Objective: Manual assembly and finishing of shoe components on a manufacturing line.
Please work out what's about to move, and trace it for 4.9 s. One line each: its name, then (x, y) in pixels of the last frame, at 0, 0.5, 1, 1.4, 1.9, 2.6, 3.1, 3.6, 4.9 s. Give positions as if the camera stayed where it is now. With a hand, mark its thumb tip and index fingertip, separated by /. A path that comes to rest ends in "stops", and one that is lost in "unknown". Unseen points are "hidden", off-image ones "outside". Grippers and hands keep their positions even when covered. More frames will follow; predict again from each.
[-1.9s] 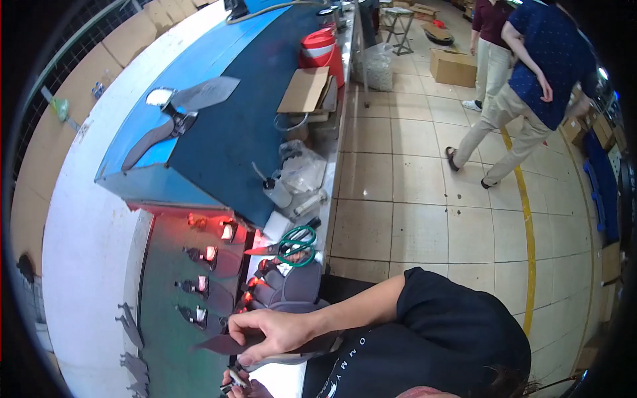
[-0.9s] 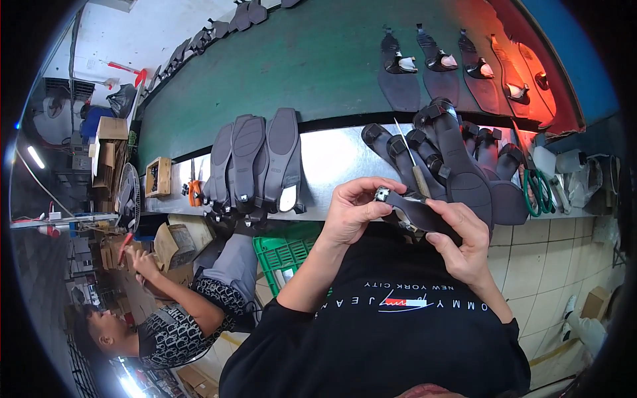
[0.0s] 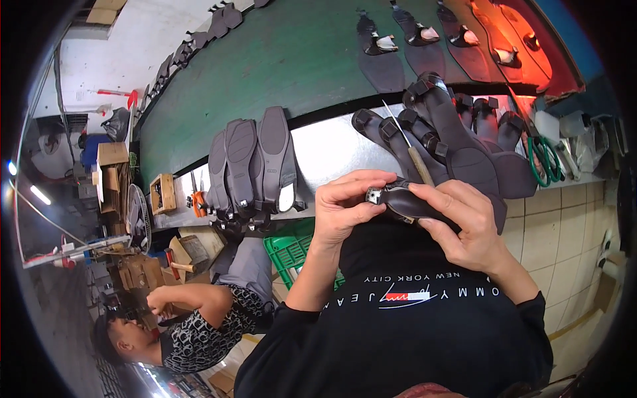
dark shoe sole with heel: (413, 204) (410, 206) (417, 202) (414, 202) (417, 205) (421, 208) (404, 213) (405, 213) (287, 98)
thin metal tool with wooden handle: (410, 147) (410, 147) (410, 147) (410, 147) (410, 147) (410, 147) (410, 147) (410, 147) (393, 128)
left hand: (381, 210)/(383, 182) (374, 215)/(387, 189) (384, 201)/(398, 170) (386, 205)/(398, 170) (391, 201)/(401, 169) (390, 201)/(401, 169) (385, 192)/(402, 187) (396, 210)/(400, 205) (273, 151)/(281, 141)
right hand: (429, 221)/(419, 187) (424, 223)/(416, 191) (428, 207)/(423, 187) (425, 212)/(421, 204) (418, 231)/(417, 210) (420, 233)/(420, 223) (415, 219)/(428, 216) (414, 220)/(428, 212) (408, 172)/(408, 132)

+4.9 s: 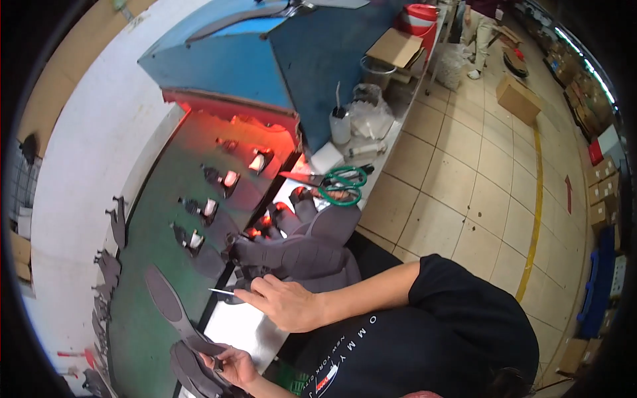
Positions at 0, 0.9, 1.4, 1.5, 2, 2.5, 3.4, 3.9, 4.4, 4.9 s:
dark shoe sole with heel: (179, 316) (238, 276) (253, 280) (255, 281) (263, 288) (207, 282) (235, 292) (230, 290) (181, 366) (192, 372)
thin metal tool with wooden handle: (231, 294) (257, 301) (272, 316) (274, 314) (267, 326) (261, 322) (243, 319) (242, 330) (234, 287) (232, 275)
left hand: (201, 353)/(200, 344) (240, 318)/(248, 313) (220, 336)/(248, 319) (218, 334)/(249, 319) (212, 347)/(247, 325) (216, 326)/(239, 315) (226, 318)/(247, 302) (239, 313)/(253, 311) (196, 381)/(191, 378) (175, 355)/(167, 353)
right hand: (267, 304)/(240, 287) (276, 303)/(263, 302) (276, 316)/(264, 311) (275, 312)/(266, 311) (281, 320)/(274, 318) (278, 320)/(277, 317) (274, 330)/(249, 317) (259, 331)/(241, 326) (257, 284)/(239, 283) (256, 278)/(240, 274)

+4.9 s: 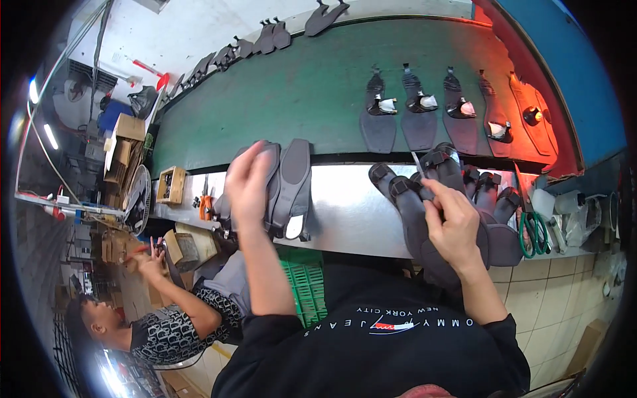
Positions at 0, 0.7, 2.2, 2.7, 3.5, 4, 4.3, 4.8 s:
dark shoe sole with heel: (378, 117) (373, 110) (401, 253) (403, 254) (402, 259) (396, 260) stops
thin metal tool with wooden handle: (424, 179) (413, 202) stops
left hand: (267, 157)/(261, 146) (370, 97)/(362, 84) (364, 249)/(371, 235) (375, 251)/(378, 231) (374, 257)/(381, 233) (367, 259)/(377, 241) (365, 260)/(376, 240) (370, 260)/(385, 238)
right hand: (431, 204)/(428, 186) (423, 197)/(424, 184) (410, 278)/(415, 237) (411, 274)/(414, 244) (409, 276)/(408, 245) (401, 279)/(402, 246) (401, 276)/(403, 248) (403, 272)/(402, 245)

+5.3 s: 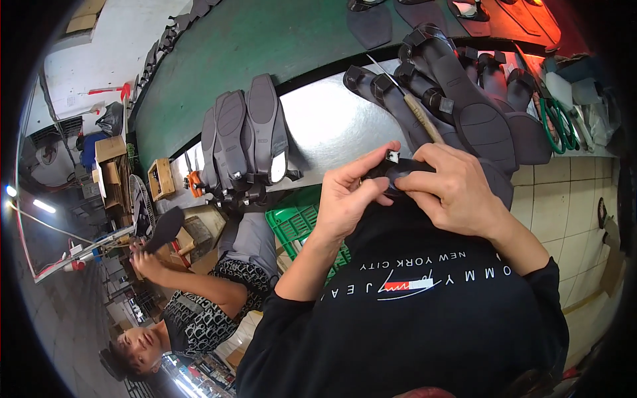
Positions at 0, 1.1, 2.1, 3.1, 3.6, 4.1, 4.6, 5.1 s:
dark shoe sole with heel: (403, 174) (406, 168) (399, 178) (316, 104) (322, 94) (391, 71) (409, 84) (413, 111)
thin metal tool with wooden handle: (405, 97) (405, 97) (405, 97) (404, 97) (401, 65) (375, 163) (412, 134) (424, 142)
left hand: (377, 181)/(389, 144) (375, 159)/(371, 121) (390, 174)/(399, 168) (255, 175)/(256, 158) (291, 158)/(295, 148) (336, 126)/(352, 128) (342, 120)/(361, 128) (312, 124)/(358, 140)
right hand: (419, 190)/(411, 181) (416, 194)/(412, 182) (412, 185)/(422, 178) (418, 93)/(406, 75) (425, 87)/(407, 65) (395, 176)/(382, 128) (415, 159)/(396, 128) (421, 145)/(418, 169)

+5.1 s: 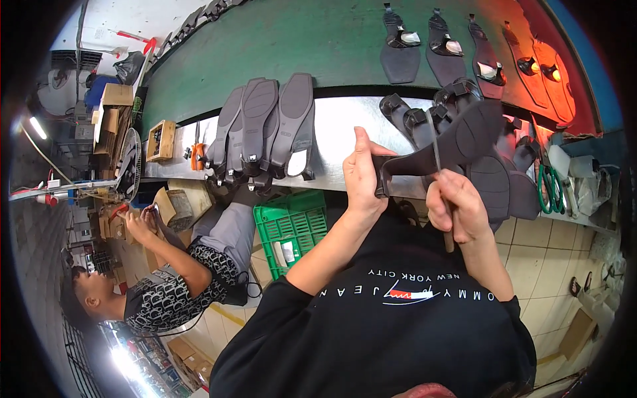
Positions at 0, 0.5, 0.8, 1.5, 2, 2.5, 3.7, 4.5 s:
dark shoe sole with heel: (446, 147) (454, 154) (395, 84) (416, 98) (415, 114) (380, 105) (238, 129) (238, 129)
dark shoe sole with heel: (399, 50) (399, 50) (399, 50) (399, 50) (399, 50) (399, 50) (399, 44) (508, 125)
thin metal tool with wooden handle: (440, 177) (395, 192) (404, 173) (398, 190) (403, 152) (405, 129) (437, 112) (421, 130)
left hand: (353, 132)/(387, 158) (343, 126)/(379, 154) (343, 121)/(393, 135) (359, 120)/(396, 138) (385, 138)/(405, 150) (352, 122)/(367, 120) (393, 49)/(381, 42) (435, 174)/(434, 151)
right hand: (441, 177)/(434, 197) (404, 209)/(405, 205) (418, 188)/(420, 189) (405, 208)/(413, 209) (397, 184)/(396, 144) (405, 169)/(406, 124) (432, 137)/(430, 120) (512, 136)/(492, 99)

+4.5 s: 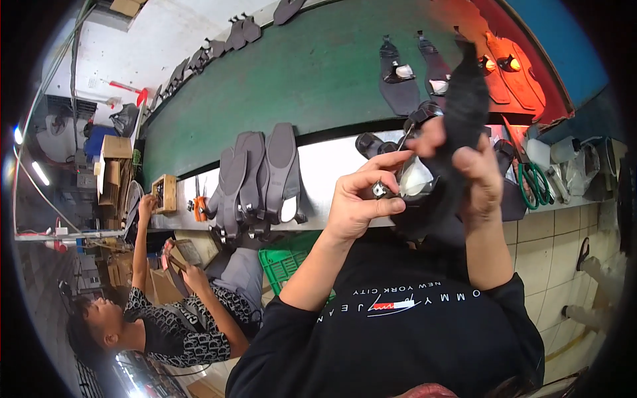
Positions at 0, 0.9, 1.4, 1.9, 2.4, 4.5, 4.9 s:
dark shoe sole with heel: (453, 149) (395, 216) stops
left hand: (401, 205)/(397, 186) (370, 219)/(370, 195) (372, 221)/(372, 197) (372, 222)/(372, 198) (374, 226)/(376, 203) (379, 221)/(384, 192) (380, 217)/(386, 189)
right hand: (460, 157)/(439, 126) (417, 236)/(412, 204) (418, 238)/(412, 209) (418, 236)/(412, 205) (420, 235)/(410, 205) (412, 233)/(403, 224) (406, 242)/(405, 226)

